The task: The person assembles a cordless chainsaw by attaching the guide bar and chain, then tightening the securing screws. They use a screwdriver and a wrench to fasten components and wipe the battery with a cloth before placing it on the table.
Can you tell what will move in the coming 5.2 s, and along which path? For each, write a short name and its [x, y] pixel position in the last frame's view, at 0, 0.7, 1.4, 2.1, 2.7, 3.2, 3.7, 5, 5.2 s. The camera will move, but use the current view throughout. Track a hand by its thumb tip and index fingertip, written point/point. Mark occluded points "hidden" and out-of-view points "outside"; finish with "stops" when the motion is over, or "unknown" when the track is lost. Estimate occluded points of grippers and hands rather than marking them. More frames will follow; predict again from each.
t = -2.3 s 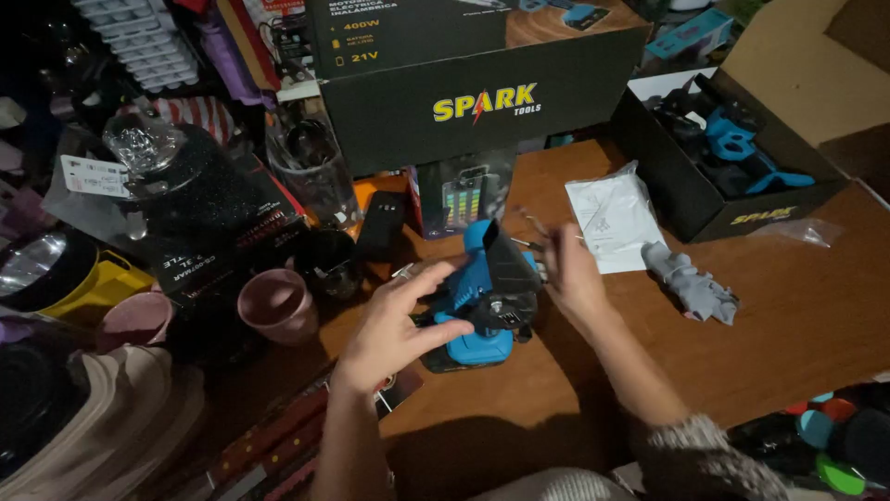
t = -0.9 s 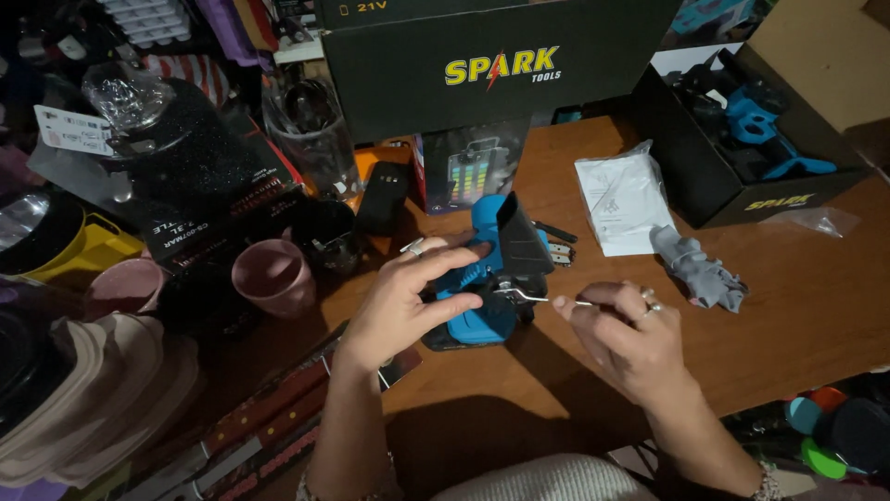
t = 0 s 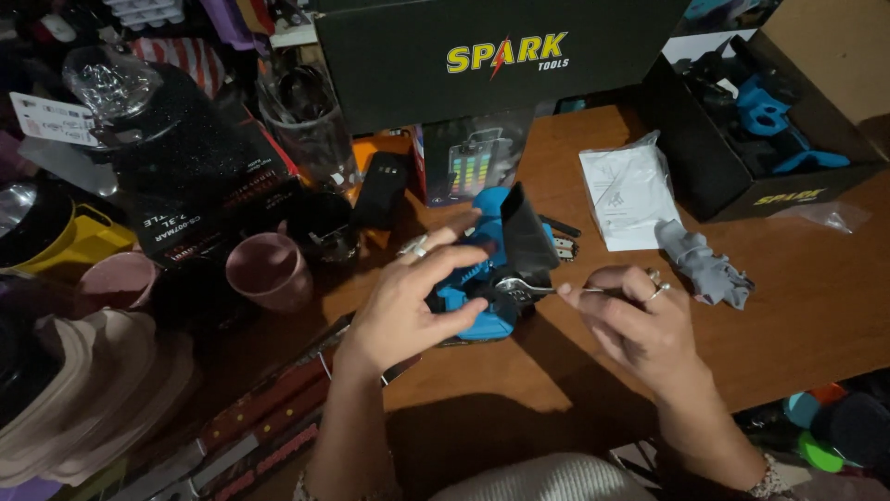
silver offset wrench: [553, 291] [545, 298] [544, 276] hidden hidden [509, 291] [512, 295] [589, 282] [576, 251]
blue and black cordless chainsaw: [489, 270] [490, 268] [487, 270] [483, 268] [495, 237] [501, 252] [493, 261] [486, 252] [487, 251]
left hand: [493, 303]/[491, 251] [488, 303]/[500, 267] [485, 293]/[493, 267] [500, 284]/[497, 239] [502, 289]/[497, 250] [466, 295]/[499, 259] [469, 282]/[485, 260] [498, 285]/[473, 238] [490, 282]/[477, 235]
right hand: [577, 298]/[572, 305] [568, 305]/[558, 305] [595, 260]/[555, 266] [523, 256]/[480, 236] [488, 264]/[464, 232] [445, 324]/[425, 303] [477, 339]/[470, 336] [577, 296]/[583, 275] [575, 271]/[578, 253]

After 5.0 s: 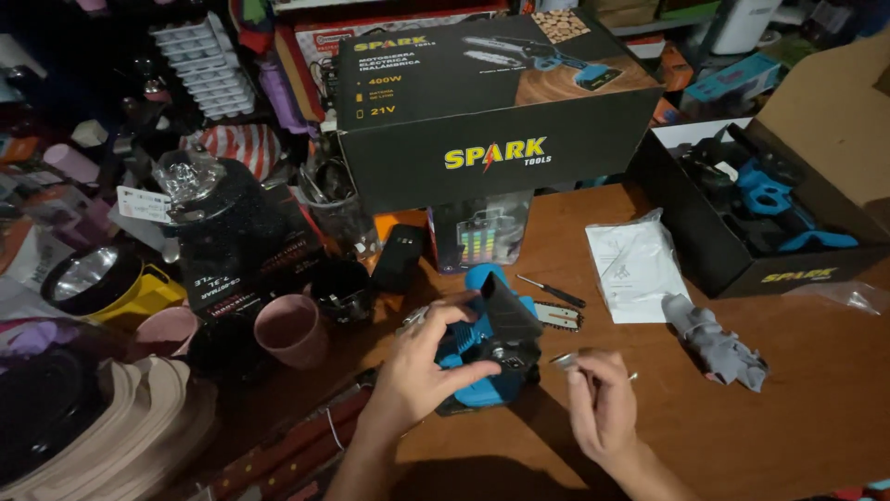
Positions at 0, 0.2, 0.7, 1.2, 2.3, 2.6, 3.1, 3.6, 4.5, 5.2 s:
silver offset wrench: [587, 366] [576, 334] [568, 334] [568, 335] [761, 345] [603, 331] [573, 333] [577, 353] [565, 362] [568, 364]
left hand: [494, 366]/[473, 321] [487, 363]/[477, 319] [495, 358]/[483, 352] [504, 363]/[473, 364] [498, 360]/[475, 356] [483, 360]/[492, 352] [496, 366]/[477, 359] [501, 368]/[478, 356] [495, 371]/[488, 355] [505, 370]/[482, 363]
right hand: [576, 379]/[581, 359] [576, 354]/[579, 337] [567, 351]/[570, 337] [566, 353]/[569, 337] [757, 361]/[802, 356] [591, 345]/[599, 338] [566, 350]/[570, 346] [568, 364]/[566, 354] [564, 378]/[576, 362] [565, 380]/[578, 363]

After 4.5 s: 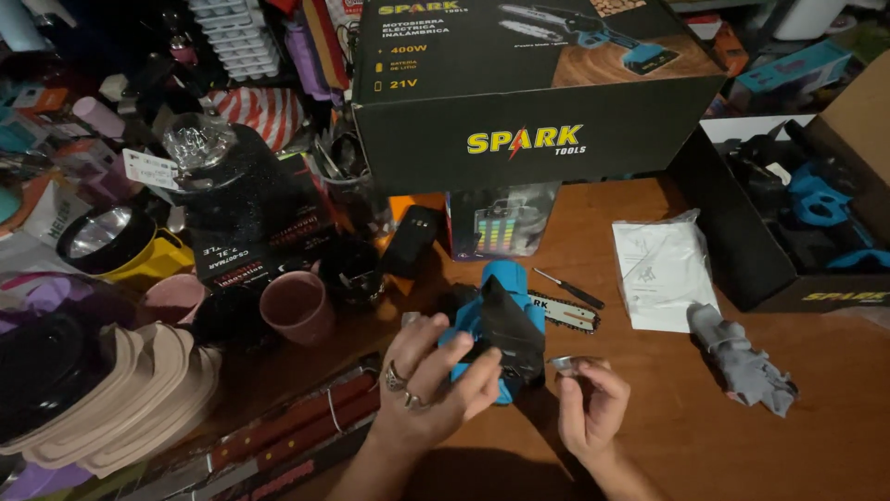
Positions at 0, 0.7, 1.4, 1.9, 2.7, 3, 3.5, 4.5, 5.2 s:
silver offset wrench: [573, 366] [576, 366] [572, 366] [537, 394] [578, 326] [577, 305] [575, 306] [563, 318] [559, 317]
right hand: [570, 382]/[585, 367] [572, 384]/[587, 369] [570, 384]/[585, 371] [547, 406]/[544, 399] [583, 346]/[596, 335] [586, 328]/[596, 315] [601, 363]/[601, 320] [597, 359]/[592, 324] [570, 345]/[574, 313]

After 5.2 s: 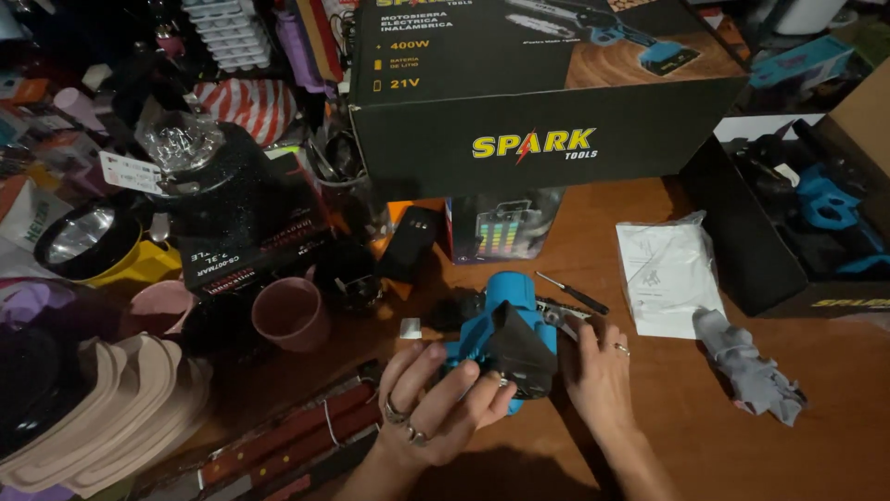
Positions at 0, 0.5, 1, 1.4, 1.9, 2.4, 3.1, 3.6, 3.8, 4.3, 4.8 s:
silver offset wrench: [565, 327] [579, 345] stops
left hand: [515, 393]/[495, 382] [513, 419]/[496, 387] [470, 361]/[482, 331] [475, 365]/[484, 344] stops
right hand: [573, 353]/[577, 320] [571, 353]/[575, 332] [498, 392]/[515, 385] [501, 392]/[499, 386] [492, 392]/[515, 390] [505, 397]/[503, 388] [502, 394]/[505, 387] [489, 391]/[515, 389] [493, 389]/[507, 383] [499, 411]/[497, 392] [617, 347]/[624, 336]

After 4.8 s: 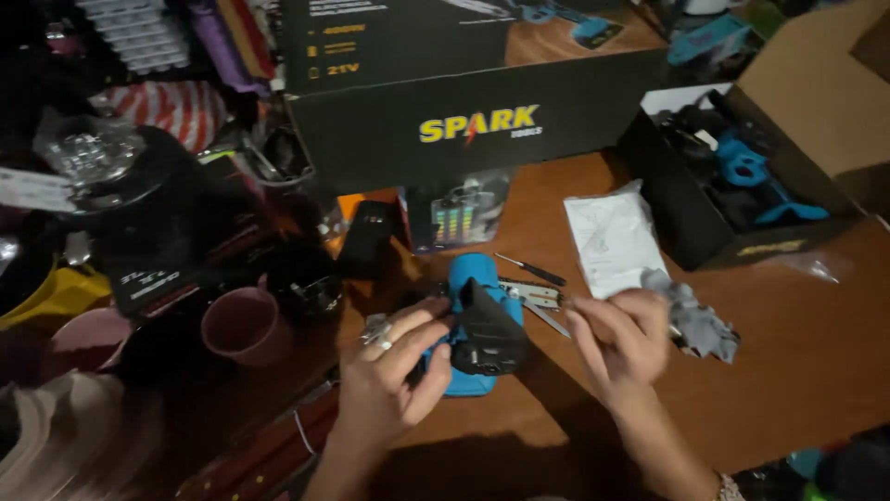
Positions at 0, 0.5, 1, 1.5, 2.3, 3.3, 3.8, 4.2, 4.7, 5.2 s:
black plastic chainsaw side cover: [488, 356] [488, 356] [488, 356] [489, 361] [486, 370] [557, 397] [552, 393] [545, 401] [531, 396] [525, 396]
grey cloth: [695, 321] [695, 321] [695, 321] [695, 321] [695, 321] [695, 321] [695, 321] [660, 284] [662, 302] [618, 379]
left hand: [442, 345]/[446, 326] [442, 345]/[453, 331] [449, 351]/[455, 340] [441, 359]/[460, 343] [448, 371]/[455, 357] [521, 439]/[515, 378] [527, 414]/[519, 411] [516, 404]/[532, 375] [509, 404]/[521, 373] [501, 405]/[517, 361]
right hand: [571, 310]/[576, 298] [537, 335]/[533, 325] [492, 406]/[541, 343] [468, 362]/[525, 338] [459, 371]/[521, 350] [592, 392]/[521, 395] [631, 345]/[629, 337] [652, 303]/[664, 296] [649, 309]/[670, 283] [615, 403]/[609, 370]

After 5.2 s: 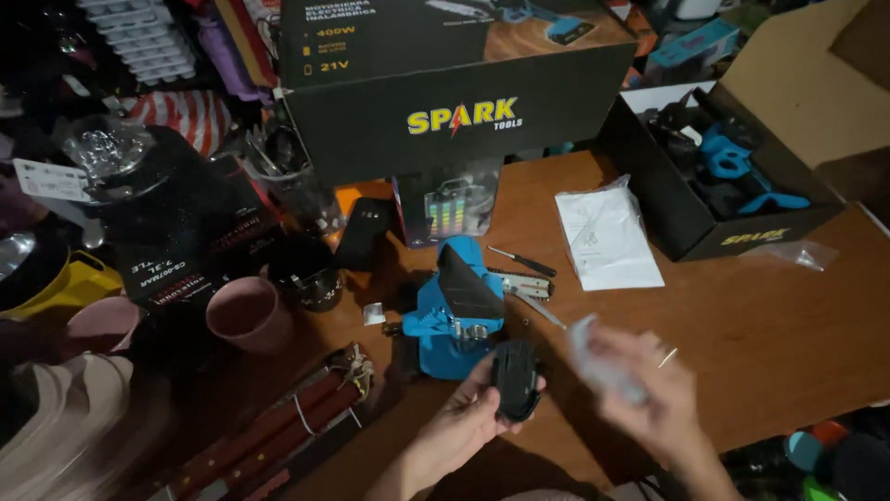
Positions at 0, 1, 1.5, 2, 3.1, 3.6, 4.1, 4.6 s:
black plastic chainsaw side cover: [515, 380] [507, 394] [503, 391] [509, 380] [506, 377] [503, 393] [526, 392] [530, 409]
grey cloth: [605, 362] [525, 370] [527, 359] [520, 392] [581, 348] [543, 356] [582, 326] [530, 348]
left hand: [493, 391]/[509, 349] [489, 397]/[515, 368] [486, 397]/[510, 367] [485, 401]/[499, 366] [508, 406]/[483, 349] [511, 423]/[488, 361] [522, 431]/[513, 361] [527, 434]/[523, 385]
right hand: [603, 386]/[596, 353] [533, 415]/[515, 388] [536, 410]/[535, 376] [526, 434]/[516, 412] [579, 385]/[565, 363] [535, 406]/[531, 377] [581, 362]/[573, 333] [541, 380]/[533, 354]

